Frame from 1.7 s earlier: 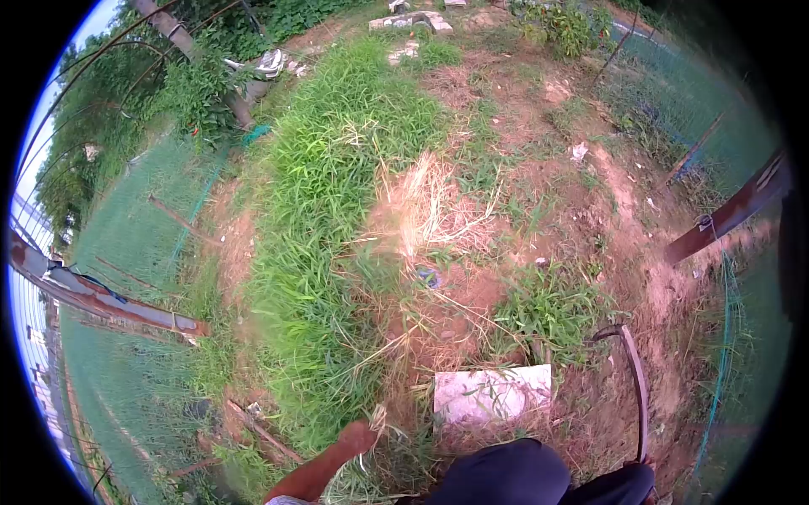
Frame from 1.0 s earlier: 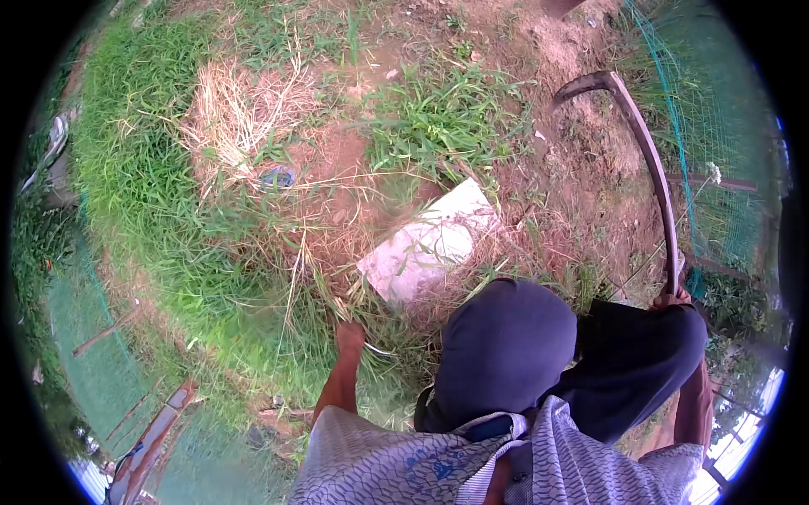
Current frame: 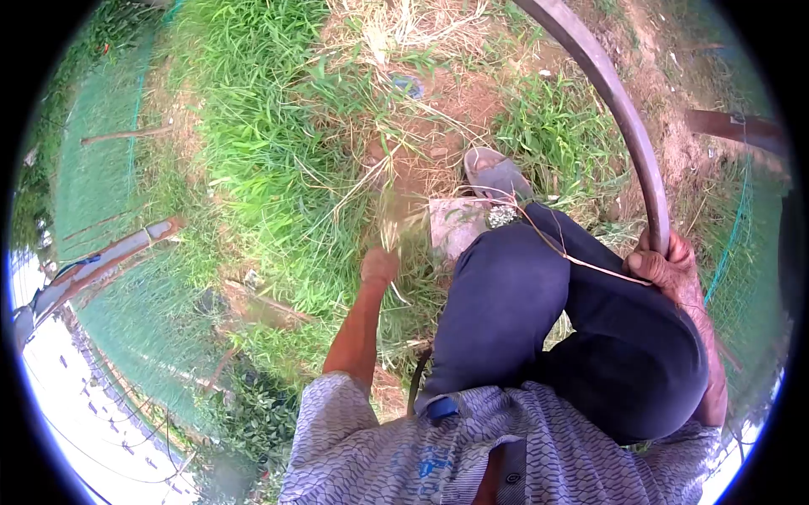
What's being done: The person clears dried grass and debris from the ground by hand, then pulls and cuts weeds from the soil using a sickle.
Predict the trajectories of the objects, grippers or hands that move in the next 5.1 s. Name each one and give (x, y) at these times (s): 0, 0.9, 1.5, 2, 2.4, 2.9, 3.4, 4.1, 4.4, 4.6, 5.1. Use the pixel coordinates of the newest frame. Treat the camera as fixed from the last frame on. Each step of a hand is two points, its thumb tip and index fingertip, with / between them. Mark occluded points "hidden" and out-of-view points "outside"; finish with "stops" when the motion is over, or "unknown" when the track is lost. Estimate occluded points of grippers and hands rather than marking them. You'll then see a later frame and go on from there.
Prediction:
long-handled sickle: (619, 107) (474, 79) (390, 26) stops
bundle of pale-stemmed stalks: (388, 240) (353, 254) (383, 328) (394, 291) (395, 274) (389, 295) (390, 283) (386, 298) (388, 313) (383, 308) (392, 286)
clump of green grass with dry stems: hidden hidden (307, 138) (321, 133) (383, 183) (313, 186) (367, 142) (293, 176) (290, 169) (285, 167) (346, 163)
left hand: (390, 257)/(386, 260) (356, 262)/(346, 248) (396, 322)/(396, 317) (402, 303)/(392, 289) (402, 289)/(392, 275) (397, 303)/(393, 300) (399, 293)/(399, 295) (395, 302)/(398, 301) (399, 309)/(404, 310) (391, 306)/(395, 307) (398, 295)/(400, 296)
right hand: (632, 256)/(648, 256) (557, 152)/(569, 173) (363, 144)/(327, 138) (337, 107)/(347, 104) (454, 195)/(433, 187) (350, 215)/(336, 205) (393, 113)/(414, 109) (338, 186)/(320, 172) (313, 178)/(308, 161) (304, 183)/(316, 169) (397, 176)/(392, 158)

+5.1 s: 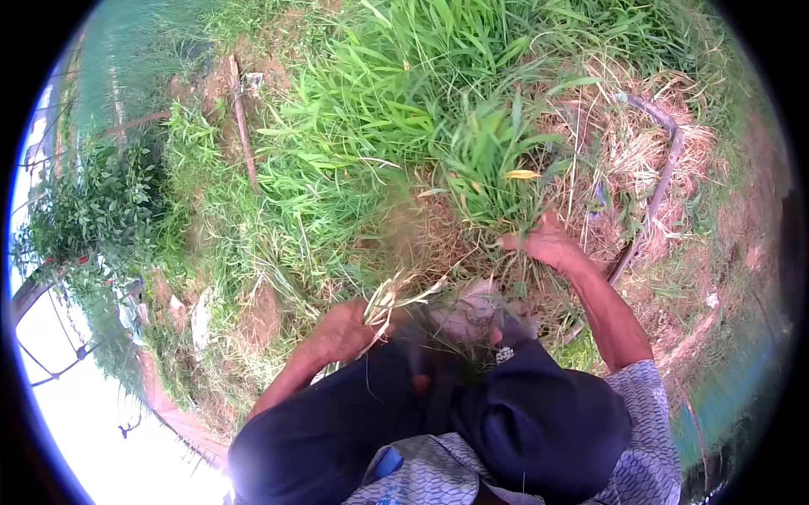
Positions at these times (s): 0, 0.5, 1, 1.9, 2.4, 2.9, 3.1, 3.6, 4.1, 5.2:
bundle of pale-stemmed stalks: (386, 304) (361, 322) (382, 295) (364, 302) (357, 310) (351, 324) (350, 324) (395, 301) (342, 336) (369, 333)
clump of green grass with dry stems: (496, 170) (371, 107) (456, 135) (510, 144) (429, 246) (367, 111) (402, 93) (494, 258) (501, 270) (501, 270)
left hand: (385, 324)/(380, 316) (376, 344)/(372, 339) (396, 317)/(385, 314) (376, 322)/(370, 320) (373, 327)/(368, 312) (370, 345)/(362, 338) (370, 339)/(367, 331) (391, 322)/(383, 308) (360, 348)/(350, 334) (374, 347)/(368, 342)
right hand: (506, 241)/(516, 214) (413, 139)/(422, 132) (526, 181)/(530, 151) (540, 214)/(535, 212) (499, 266)/(500, 251) (427, 128)/(430, 121) (449, 118)/(449, 117) (561, 265)/(558, 246) (401, 137)/(404, 106) (508, 228)/(512, 221)

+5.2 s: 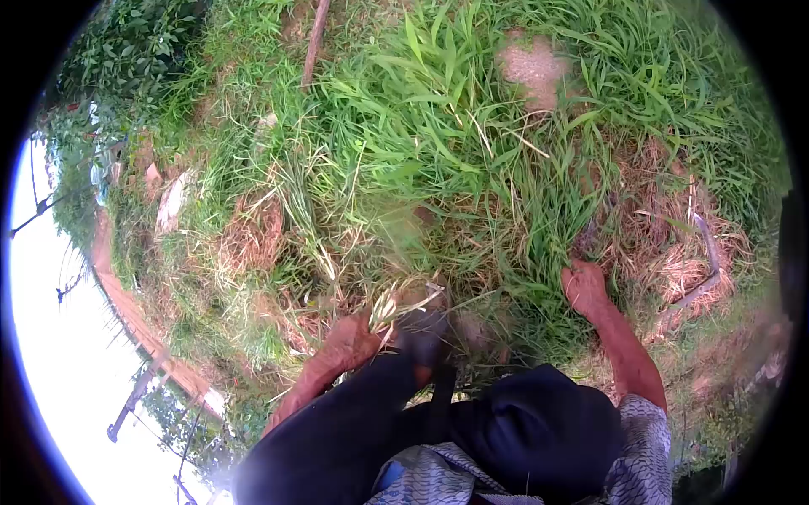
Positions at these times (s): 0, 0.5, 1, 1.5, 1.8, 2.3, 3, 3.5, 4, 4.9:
long-handled sickle: (710, 278) (710, 278) (710, 278) (710, 278) (710, 278) (710, 278) (710, 278) (710, 278) (667, 330) (677, 348)
bundle of pale-stemmed stalks: (389, 311) (393, 302) (378, 324) (397, 298) (403, 289) (394, 323) (296, 238) (357, 272) (460, 316) (428, 392)
handful of green grass: (449, 95) (449, 95) (448, 104) (626, 223) (541, 90) (436, 104) (616, 252) (415, 327) hidden hidden
left hand: (394, 330)/(381, 316) (401, 315)/(388, 296) (392, 343)/(381, 319) (408, 319)/(398, 301) (421, 304)/(410, 292) (388, 346)/(380, 335) (284, 265)/(282, 261) (335, 289)/(328, 280) (439, 327)/(452, 303) (415, 389)/(427, 362)
right hand: (561, 268)/(564, 262) (497, 149)/(512, 98) (477, 121)/(490, 129) (644, 262)/(623, 259) (529, 154)/(550, 137) (456, 134)/(461, 130) (587, 306)/(630, 284) (468, 381)/(477, 358) (646, 354)/(647, 350) (659, 361)/(656, 359)

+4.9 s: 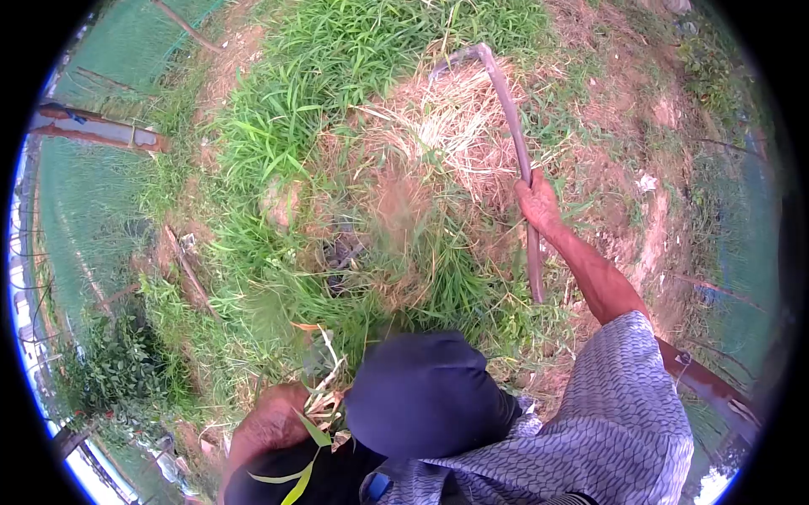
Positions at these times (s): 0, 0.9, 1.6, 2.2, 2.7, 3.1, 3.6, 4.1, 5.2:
long-handled sickle: (520, 151) (610, 259) (607, 258) (527, 340) (564, 285) (581, 304) (600, 170) (303, 32) (152, 196)
bundle of pale-stemmed stalks: (324, 401) (323, 323) (321, 317) (327, 285) (319, 192) (318, 114) (321, 152) (141, 79) (124, 207)
left hand: (299, 400)/(295, 381) (312, 356)/(313, 333) (317, 335)/(319, 311) (352, 295)/(356, 275) (314, 176)/(334, 157) (309, 131)/(301, 105) (309, 171)/(313, 128) (163, 98)/(171, 50) (118, 190)/(119, 192)
right hand: (520, 181)/(527, 182) (593, 274)/(585, 285) (587, 271)/(580, 278) (510, 379)/(511, 380) (556, 345)/(559, 347) (581, 349)/(594, 345) (538, 188)/(549, 173) (269, 151)/(275, 137) (426, 283)/(423, 294)

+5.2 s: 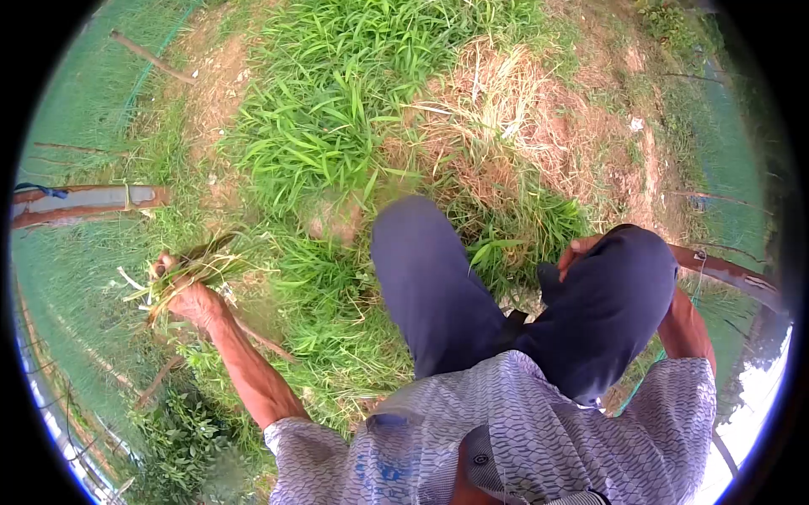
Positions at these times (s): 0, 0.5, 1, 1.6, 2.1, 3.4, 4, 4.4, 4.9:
long-handled sickle: (205, 250) (229, 245) (247, 261) (253, 249) (249, 234) (243, 252) stops
bundle of pale-stemmed stalks: (183, 274) (206, 289) (238, 315) (244, 295) (220, 275) (239, 294) (243, 293) (243, 298) (241, 300)
tuft of leafy green weeds: (316, 151) (316, 151) (304, 143) (305, 145) (395, 65) (292, 150) (312, 135) (310, 137) (324, 99)
left hand: (169, 255)/(167, 257) (194, 269)/(192, 273) (212, 299)/(216, 301) (222, 281)/(223, 283) (202, 253)/(208, 259) (207, 287)/(207, 288) (206, 286)/(210, 289) (210, 287)/(216, 295) (208, 284)/(213, 287)
right hand: (566, 242)/(557, 252) (479, 143)/(478, 146) (354, 164)/(341, 131) (347, 158)/(349, 156) (441, 85)/(439, 95) (331, 160)/(327, 139) (349, 147)/(355, 147) (354, 151)/(358, 148) (360, 96)/(352, 105)

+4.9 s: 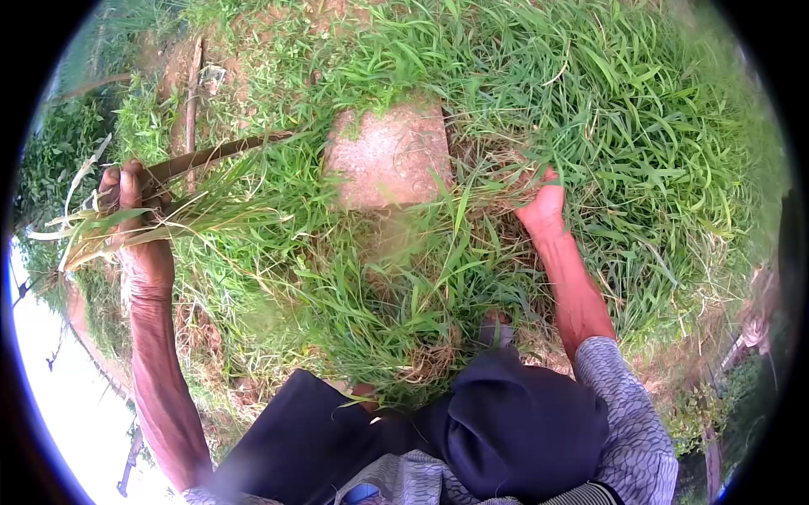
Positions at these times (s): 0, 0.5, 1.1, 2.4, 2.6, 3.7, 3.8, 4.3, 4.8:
long-handled sickle: (206, 157) (207, 153) (198, 153) (213, 138) (219, 136) (225, 84) (228, 91) (222, 129) (232, 137)
bundle of pale-stemmed stalks: (145, 229) (148, 228) (143, 235) (130, 179) (142, 182) (169, 83) (163, 92) (133, 167) (141, 182)
tuft of leafy green weeds: (531, 133) (523, 62) (415, 53) hidden hidden hidden hidden hidden hidden
clump of broad-bladed grass: hidden hidden hidden (613, 185) (613, 185) (638, 388) (677, 374) hidden hidden
left hand: (122, 173)/(135, 162) (130, 187)/(122, 157) (107, 194)/(123, 176) (130, 125)/(131, 118) (126, 124)/(136, 136) (142, 43)/(160, 44) (142, 48)/(154, 50) (113, 120)/(117, 110) (134, 140)/(136, 130)
right hand: (543, 158)/(527, 148) (484, 113)/(505, 97) (436, 79)/(448, 72) (558, 232)/(594, 182) (534, 193)/(557, 153) (590, 403)/(597, 393) (616, 385)/(630, 371) (592, 212)/(610, 176) (607, 206)/(609, 207)

